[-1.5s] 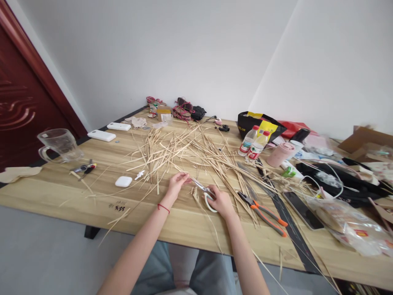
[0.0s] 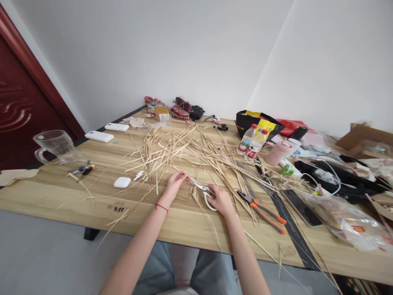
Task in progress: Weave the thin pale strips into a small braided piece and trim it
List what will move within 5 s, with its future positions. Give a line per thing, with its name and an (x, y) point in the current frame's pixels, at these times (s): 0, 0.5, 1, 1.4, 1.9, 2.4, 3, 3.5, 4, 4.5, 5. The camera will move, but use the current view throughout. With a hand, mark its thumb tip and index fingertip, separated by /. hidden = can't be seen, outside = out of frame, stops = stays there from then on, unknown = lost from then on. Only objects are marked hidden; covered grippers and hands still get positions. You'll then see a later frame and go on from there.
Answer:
left hand: (187, 176)/(186, 175) (188, 176)/(186, 175) (190, 178)/(189, 177) (188, 176)/(189, 176) (189, 177)/(190, 178) (186, 175)/(192, 174) stops

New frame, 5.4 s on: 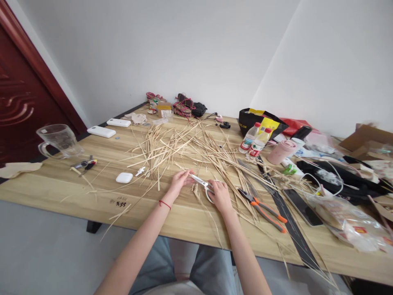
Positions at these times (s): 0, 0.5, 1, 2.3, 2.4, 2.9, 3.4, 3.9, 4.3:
white-handled scissors: (205, 185) (205, 185) (206, 185) (211, 183) (214, 181) (224, 177) (224, 178) (227, 180) (227, 180)
long thin pale strip: (189, 172) (189, 173) (187, 171) (188, 172) (188, 172) (189, 175) (191, 175) (209, 183) (203, 181)
left hand: (189, 172)/(192, 172) (192, 174)/(195, 173) (188, 171)/(192, 171) (186, 170)/(190, 170) (186, 170)/(190, 170) (185, 170)/(188, 171) (182, 168)/(185, 169) (173, 165)/(178, 163) (201, 183)/(202, 181)
right hand: (209, 190)/(208, 183) (209, 190)/(208, 183) (210, 190)/(208, 183) (211, 187)/(213, 181) (213, 186)/(216, 180) (224, 184)/(228, 176) (225, 184)/(223, 181) (213, 186)/(211, 185) (210, 188)/(208, 185)

